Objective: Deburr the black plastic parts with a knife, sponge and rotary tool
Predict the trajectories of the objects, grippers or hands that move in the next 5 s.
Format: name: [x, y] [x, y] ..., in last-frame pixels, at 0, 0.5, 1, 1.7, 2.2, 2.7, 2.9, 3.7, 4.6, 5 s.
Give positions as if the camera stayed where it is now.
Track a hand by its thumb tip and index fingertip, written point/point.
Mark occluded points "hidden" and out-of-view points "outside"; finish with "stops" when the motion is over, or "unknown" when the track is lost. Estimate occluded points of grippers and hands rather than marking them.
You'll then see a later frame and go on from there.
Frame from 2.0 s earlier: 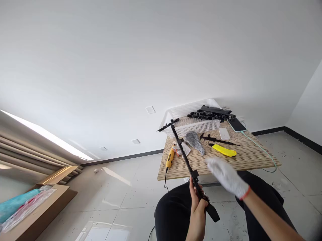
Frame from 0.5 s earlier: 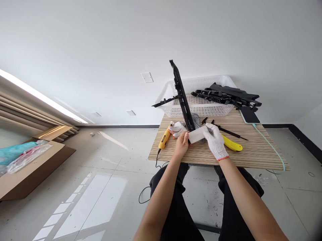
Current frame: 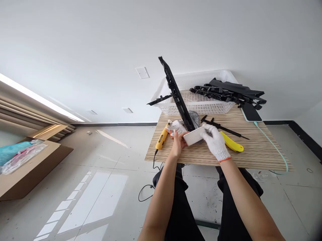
long black plastic part: [179, 100] [182, 95] [185, 94] [187, 94] [188, 93] [187, 94] [188, 95] [190, 97] stops
white and gray sanding sponge: [194, 137] [197, 137] [197, 139] [194, 143] [194, 142] [193, 143] [193, 144] [200, 140] [203, 134] [194, 146]
left hand: [175, 128]/[193, 133] [177, 126]/[194, 133] [178, 125]/[195, 134] [178, 126]/[194, 134] [180, 127]/[194, 134] [181, 128]/[194, 135] [184, 129]/[194, 136] stops
right hand: [202, 131]/[203, 125] [204, 135]/[204, 128] [204, 136]/[206, 129] [202, 137]/[204, 130] [202, 136]/[204, 130] [202, 137]/[203, 131] [202, 137]/[203, 132] [204, 136]/[203, 133] [203, 135]/[204, 134] [200, 138]/[202, 136]

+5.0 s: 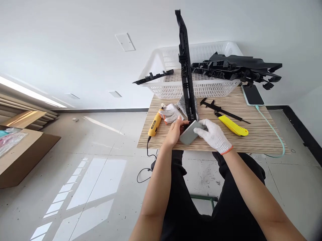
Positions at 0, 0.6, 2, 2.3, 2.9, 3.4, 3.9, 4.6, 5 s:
long black plastic part: [186, 74] [187, 73] [191, 106] [195, 107] [193, 105] [190, 104] stops
white and gray sanding sponge: [192, 132] [195, 128] [203, 122] [202, 128] [201, 129] [195, 128] [198, 125] [202, 122] [206, 119]
left hand: [180, 114]/[192, 122] [181, 115]/[192, 123] [188, 120]/[194, 121] [190, 119]/[191, 127] [191, 119]/[197, 118] [186, 118]/[192, 125] [189, 119]/[192, 127] [187, 118]/[192, 124] [186, 118]/[192, 120]
right hand: [198, 124]/[200, 121] [199, 122]/[202, 121] [208, 118]/[207, 112] [205, 117]/[205, 112] [199, 116]/[206, 108] [191, 125]/[197, 110] [201, 117]/[203, 110] [203, 116]/[207, 110] [205, 116]/[208, 108]

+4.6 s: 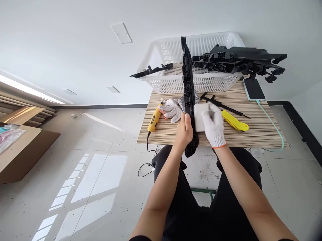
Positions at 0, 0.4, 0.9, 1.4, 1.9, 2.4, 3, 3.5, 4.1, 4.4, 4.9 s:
white and gray sanding sponge: [201, 117] [205, 114] [205, 114] [206, 114] [203, 115] [207, 113] [199, 116] [203, 115] [197, 123] [197, 125] [197, 119]
right hand: [203, 111]/[206, 105] [204, 111]/[207, 103] [205, 111]/[207, 102] [206, 110]/[207, 105] [203, 110]/[206, 106] [206, 109]/[209, 106] [204, 109]/[205, 107] [205, 110]/[206, 107] [197, 114]/[196, 116] [189, 120]/[195, 123] [196, 112]/[195, 112]

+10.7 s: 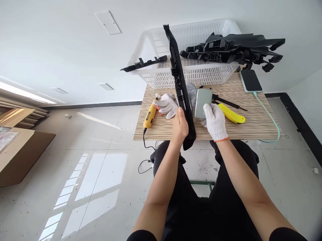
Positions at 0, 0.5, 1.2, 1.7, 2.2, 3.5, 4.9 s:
long black plastic part: hidden [182, 95] [185, 101] [186, 106] [193, 113] [192, 114] [190, 111]
white and gray sanding sponge: [203, 103] [202, 105] [206, 106] [215, 107] hidden [209, 104] [202, 104]
right hand: [200, 106]/[199, 110] [205, 107]/[212, 94] [197, 113]/[207, 97] [218, 100]/[214, 108] unknown

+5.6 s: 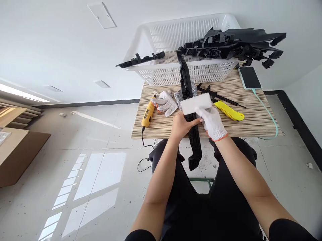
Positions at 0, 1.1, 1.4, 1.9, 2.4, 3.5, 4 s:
white and gray sanding sponge: [196, 104] [205, 98] [206, 98] [204, 100] [203, 101] [197, 104] [199, 103]
left hand: [204, 120]/[197, 115] [202, 118]/[199, 115] [201, 118]/[197, 116] [198, 116]/[194, 114] [195, 115]/[192, 113] [198, 117]/[195, 115] [197, 118]/[196, 115]
right hand: [198, 104]/[200, 103] [202, 101]/[201, 100] [206, 99]/[207, 100] [203, 103]/[203, 103] [200, 105]/[200, 105] [197, 106]/[198, 108] [198, 106]/[201, 108]

